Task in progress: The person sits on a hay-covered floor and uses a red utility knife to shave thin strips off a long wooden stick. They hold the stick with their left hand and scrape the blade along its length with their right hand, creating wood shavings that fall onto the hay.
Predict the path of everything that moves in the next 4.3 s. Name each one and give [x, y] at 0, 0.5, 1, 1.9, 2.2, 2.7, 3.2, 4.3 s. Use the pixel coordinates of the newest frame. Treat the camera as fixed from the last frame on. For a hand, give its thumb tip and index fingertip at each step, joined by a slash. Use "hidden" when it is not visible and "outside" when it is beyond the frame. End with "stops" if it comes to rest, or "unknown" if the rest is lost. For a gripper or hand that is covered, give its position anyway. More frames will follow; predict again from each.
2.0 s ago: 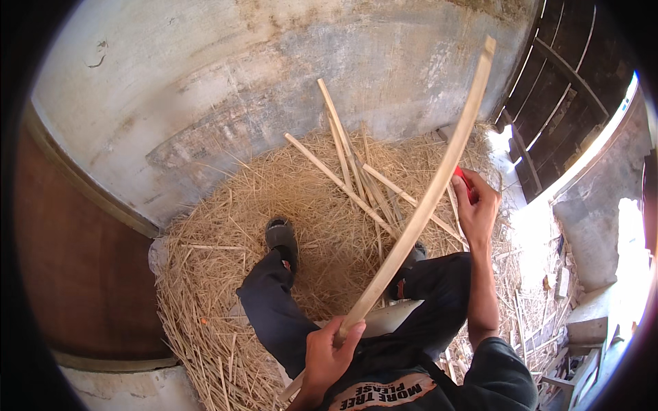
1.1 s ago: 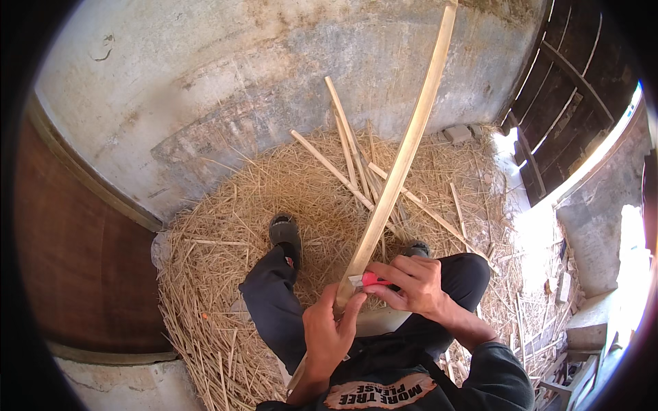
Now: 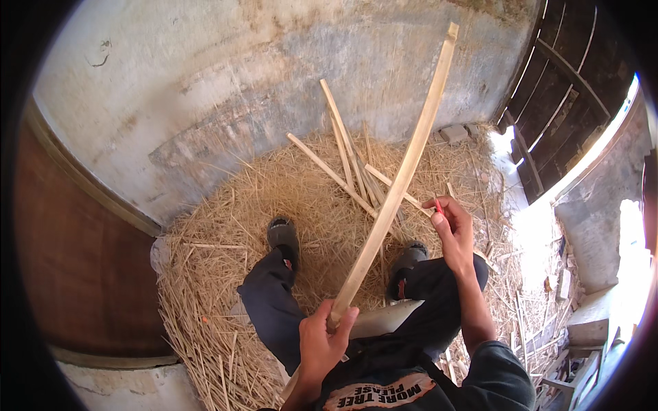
long flat wooden stick: [391, 208] [392, 206] [374, 193] [376, 193] [376, 192] [420, 212] [387, 193] [432, 226]
red utility knife: [439, 210] [443, 224] [386, 256] [362, 286] [362, 286] [450, 198] [370, 287] [469, 183]
left hand: [356, 309]/[346, 312] [352, 303]/[342, 306] [353, 305]/[346, 305] [355, 291]/[351, 294] [354, 292]/[352, 295] [365, 326]/[358, 333] [362, 297]/[354, 299] [362, 332]/[352, 336]
right hand: [426, 216]/[426, 206] [413, 220]/[415, 221] [381, 267]/[385, 248] [360, 295]/[366, 274] [361, 294]/[367, 273] [443, 202]/[444, 196] [365, 297]/[371, 275] [461, 185]/[461, 182]

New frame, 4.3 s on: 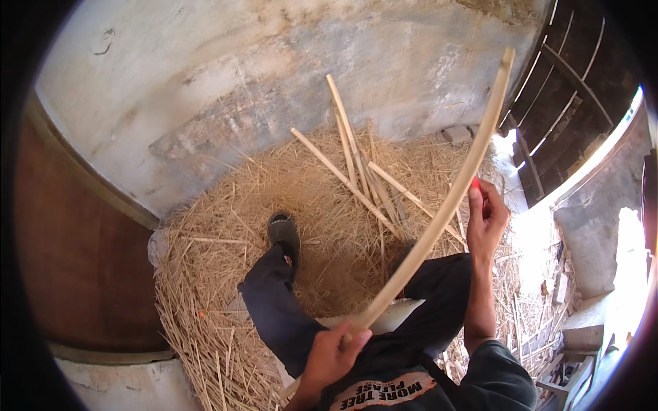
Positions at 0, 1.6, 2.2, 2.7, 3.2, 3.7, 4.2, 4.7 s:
long flat wooden stick: [437, 226] [391, 196] [396, 201] [396, 198] [396, 199] [413, 216] [414, 230] [350, 224]
red utility knife: [475, 185] [384, 271] [419, 243] [380, 279] [388, 268] [447, 183] [468, 132] hidden
left hand: [365, 332]/[355, 336] [361, 305]/[350, 313] [360, 306]/[345, 317] [367, 300]/[355, 309] [363, 304]/[353, 314] [358, 331]/[349, 337] [348, 345]/[341, 352] [314, 325]/[301, 333]
right hand: [467, 187]/[467, 183] [389, 262]/[398, 244] [406, 251]/[410, 239] [372, 292]/[382, 267] [380, 279]/[389, 256] [437, 188]/[443, 177] [465, 134]/[467, 131] [456, 201]/[462, 188]

